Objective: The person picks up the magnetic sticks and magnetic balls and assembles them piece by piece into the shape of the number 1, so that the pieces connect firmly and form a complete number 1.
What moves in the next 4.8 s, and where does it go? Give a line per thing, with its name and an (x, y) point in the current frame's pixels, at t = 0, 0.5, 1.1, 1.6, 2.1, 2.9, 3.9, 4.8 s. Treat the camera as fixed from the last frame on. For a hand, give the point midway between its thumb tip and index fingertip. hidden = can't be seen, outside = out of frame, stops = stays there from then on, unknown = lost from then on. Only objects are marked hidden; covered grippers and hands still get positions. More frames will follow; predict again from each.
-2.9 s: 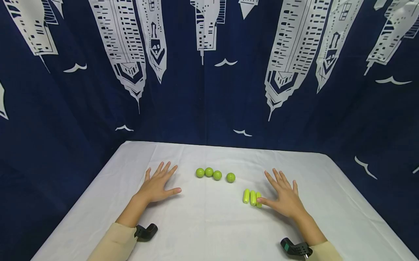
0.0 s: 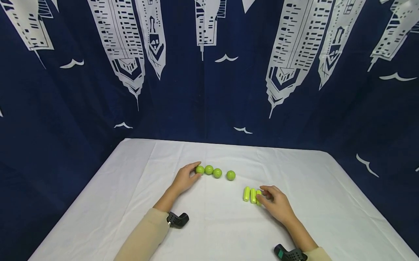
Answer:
green magnetic ball: (200, 170) (200, 170) (199, 171) (198, 169) (194, 170) (191, 172) stops
lime magnetic stick: (259, 196) (259, 195) (260, 197) (260, 190) (248, 184) (227, 182) (199, 183) (194, 184)
left hand: (205, 168) (205, 169) (205, 170) (205, 168) (200, 168) (198, 170) stops
right hand: (263, 192) (262, 194) (264, 197) (263, 189) (250, 183) (230, 182) (202, 182) (198, 181)

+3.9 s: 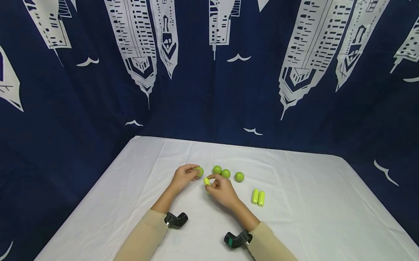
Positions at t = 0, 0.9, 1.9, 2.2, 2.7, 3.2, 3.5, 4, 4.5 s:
left hand: (204, 169) (204, 170) (205, 172) (205, 172) (205, 171) (203, 171) (199, 175) (202, 182) (206, 182)

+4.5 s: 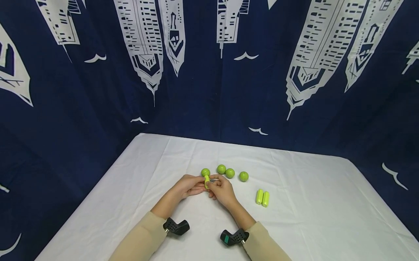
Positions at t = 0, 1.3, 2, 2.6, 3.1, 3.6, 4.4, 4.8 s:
right hand: (212, 180) (213, 178) (222, 166) (226, 163) (224, 168) stops

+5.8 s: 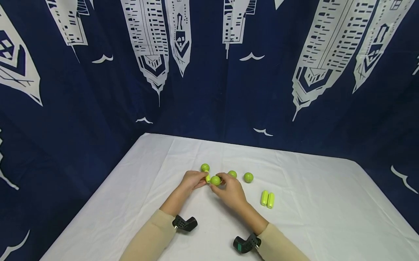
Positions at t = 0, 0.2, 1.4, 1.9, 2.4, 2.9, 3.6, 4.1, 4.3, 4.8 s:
left hand: (211, 175) (211, 175) (211, 175) (211, 175) (211, 175) (211, 175) (211, 175) (210, 178) (211, 180) (216, 185)

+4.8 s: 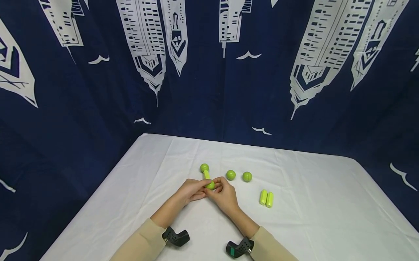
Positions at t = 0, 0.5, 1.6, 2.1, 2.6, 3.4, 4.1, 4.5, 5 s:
lime magnetic stick: (270, 199) (270, 199) (270, 199) (270, 199) (269, 198) (270, 198) (276, 189) (272, 186) (255, 188)
right hand: (213, 186) (215, 185) (263, 183) (271, 192) (271, 192) (271, 198) (279, 189) (274, 187) (258, 187)

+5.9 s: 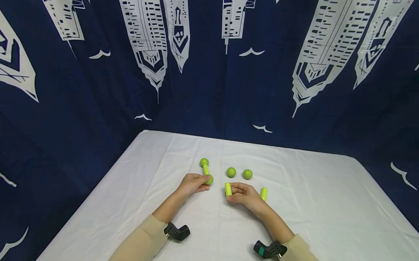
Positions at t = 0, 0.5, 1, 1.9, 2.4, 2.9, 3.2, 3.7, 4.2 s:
lime magnetic stick: (228, 190) (217, 190) (211, 191) (210, 190) stops
left hand: (214, 179) (214, 178) (214, 179) (214, 179) (214, 178) (213, 180) (213, 184) (220, 188) (218, 188)
right hand: (232, 192) (222, 193) (215, 195) (215, 194) (216, 193) stops

